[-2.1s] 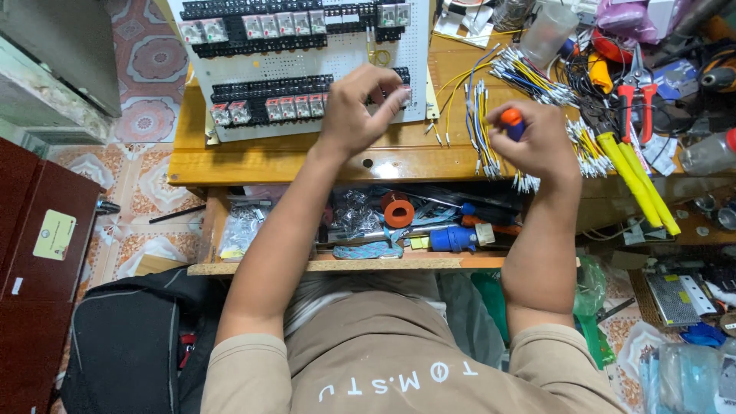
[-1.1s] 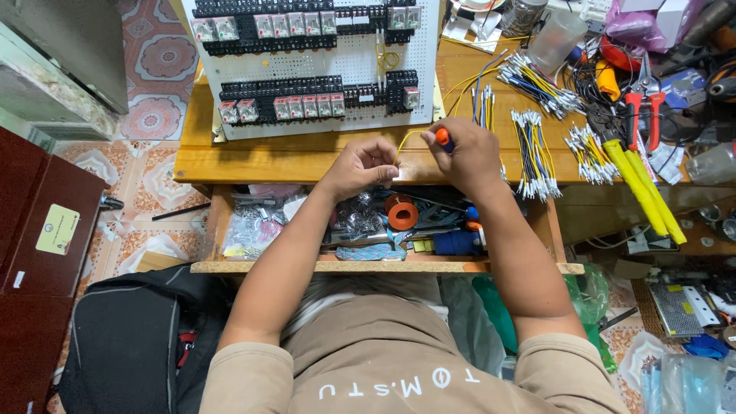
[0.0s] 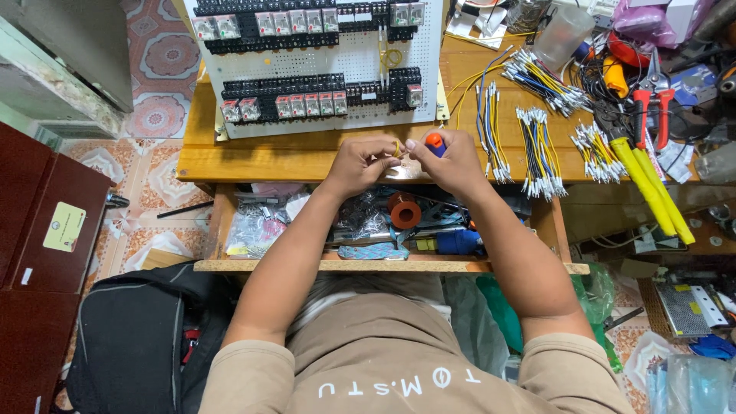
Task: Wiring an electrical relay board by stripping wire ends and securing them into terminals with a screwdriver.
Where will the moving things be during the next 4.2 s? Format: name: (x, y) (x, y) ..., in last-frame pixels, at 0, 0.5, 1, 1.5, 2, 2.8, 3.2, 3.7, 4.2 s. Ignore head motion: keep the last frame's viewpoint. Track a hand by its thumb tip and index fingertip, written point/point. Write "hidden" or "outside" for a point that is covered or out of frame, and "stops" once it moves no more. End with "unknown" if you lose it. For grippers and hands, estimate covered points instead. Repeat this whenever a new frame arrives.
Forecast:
short yellow wire with white ends: (399, 148) (408, 158) (405, 155) (398, 158) (398, 158) (399, 165) (399, 152) stops
left hand: (407, 157)/(407, 155) (406, 160)/(412, 157) (399, 150)/(406, 155) (396, 148)/(403, 152) (396, 150)/(403, 155) (400, 154)/(405, 159) (396, 145)/(404, 147) (398, 141)/(402, 146) (397, 144)/(398, 141)
right hand: (409, 146)/(418, 160) (408, 142)/(419, 154) (405, 144)/(408, 147) (405, 145)/(407, 137) (404, 149)/(404, 144) (405, 153)/(402, 150) (405, 151)/(406, 139) (400, 157)/(403, 153) (406, 152)/(406, 149)

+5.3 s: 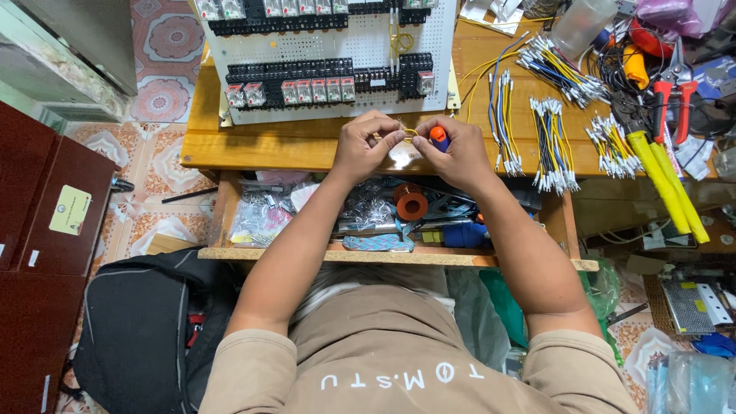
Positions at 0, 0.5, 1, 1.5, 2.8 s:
orange and blue screwdriver: (439, 139) (439, 140) (433, 142) (431, 143) (453, 112)
short yellow wire with white ends: (408, 132) (408, 132) (399, 95) (380, 36) (389, 42)
left hand: (403, 131)/(403, 127) (399, 132)/(400, 134) (389, 97)/(388, 100) (378, 34)/(369, 49) (386, 30)/(389, 49)
right hand: (417, 140)/(417, 138) (415, 140)/(415, 135) (409, 149)/(411, 140) (406, 153)/(410, 146) (423, 131)/(433, 106)

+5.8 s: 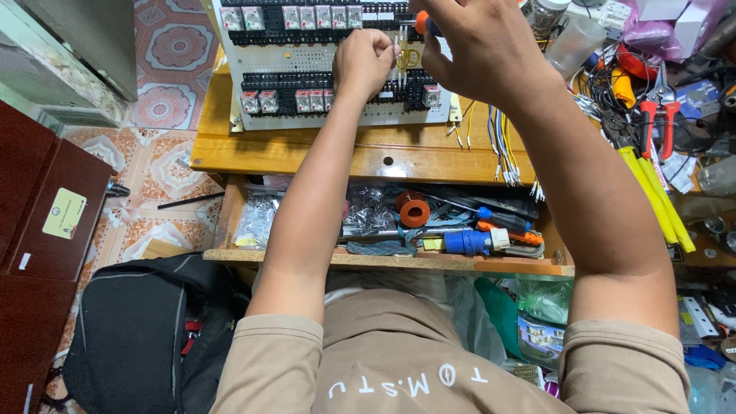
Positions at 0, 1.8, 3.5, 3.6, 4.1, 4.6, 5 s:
right hand: (437, 33)/(423, 7) (445, 38)/(429, 22) (420, 26)/(419, 22) (418, 30)/(420, 26) (432, 31)/(415, 13) (416, 20)/outside (425, 22)/outside

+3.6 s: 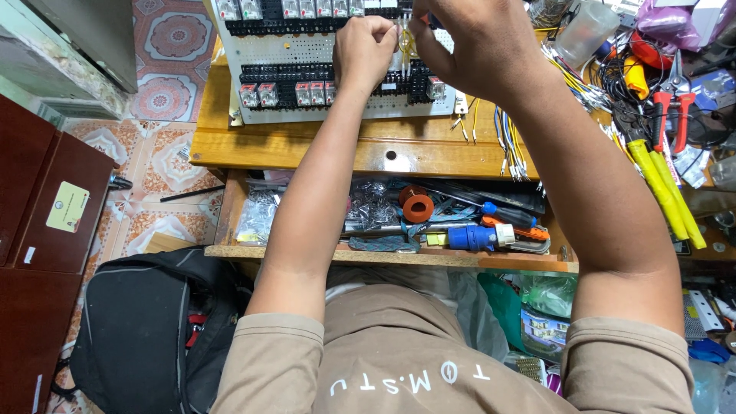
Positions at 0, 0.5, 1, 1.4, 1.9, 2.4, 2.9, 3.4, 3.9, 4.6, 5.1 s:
orange and blue screwdriver: (432, 18) (421, 15) (435, 10) (430, 12) (427, 16) (434, 18) (435, 15) (449, 66) (438, 105) (425, 107) (420, 105)
left hand: (397, 26)/(400, 44) (398, 22)/(402, 42) (396, 24)/(400, 40) (396, 25)/(400, 40) (396, 24)/(401, 36) (396, 26)/(401, 35) (397, 37)/(401, 48) (404, 50)/(401, 48) (400, 58)/(395, 52) stops
right hand: (422, 20)/(424, 16) (437, 21)/(419, 2) (420, 9)/outside (430, 11)/outside (432, 16)/outside (435, 13)/outside (429, 14)/(443, 2) (440, 55)/(463, 56) (434, 101)/(451, 106) (423, 110)/(429, 106) (421, 114)/(421, 104)

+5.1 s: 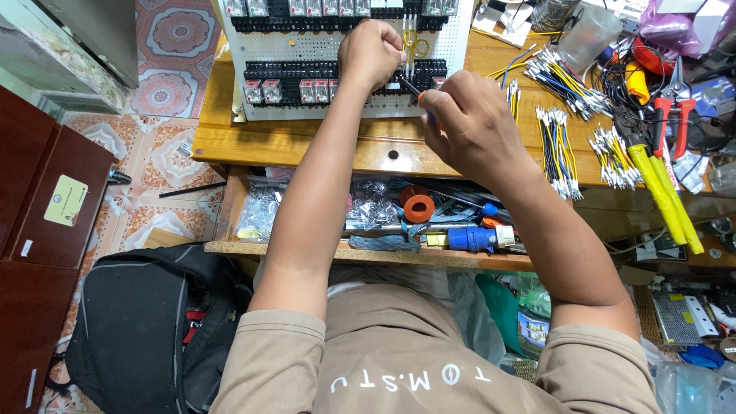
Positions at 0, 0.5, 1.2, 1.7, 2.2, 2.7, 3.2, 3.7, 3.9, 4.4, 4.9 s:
right hand: (428, 111)/(428, 101) (433, 119)/(435, 102) (434, 120)/(433, 106) (430, 115)/(437, 104) (424, 117)/(438, 109) (435, 117)/(433, 110) (416, 125)/(432, 120) (441, 125)/(432, 117) (420, 118)/(431, 115) (427, 118)/(430, 113) (419, 122)/(425, 115)

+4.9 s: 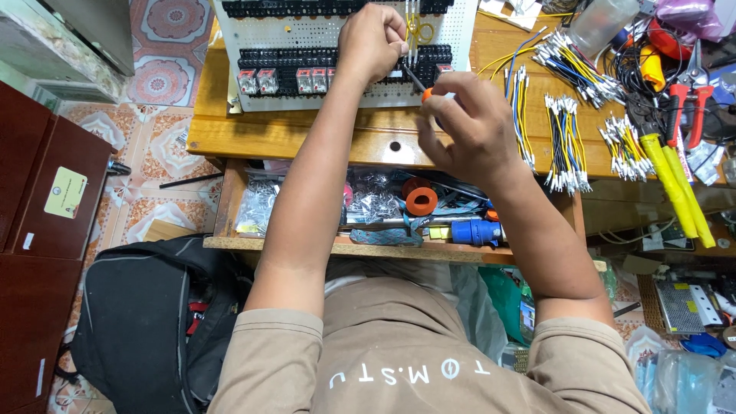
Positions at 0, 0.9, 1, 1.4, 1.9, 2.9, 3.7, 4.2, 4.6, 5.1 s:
orange and blue screwdriver: (430, 98) (473, 104) (471, 106) (473, 106) (463, 103) (450, 109) (442, 114) (437, 97) (437, 101) (441, 110)
right hand: (423, 115)/(429, 108) (479, 114)/(490, 115) (477, 115)/(488, 116) (477, 117)/(489, 116) (466, 115)/(473, 118) (452, 124)/(451, 125) (421, 123)/(429, 108) (444, 127)/(453, 96) (445, 133)/(450, 106) (443, 148)/(460, 111)

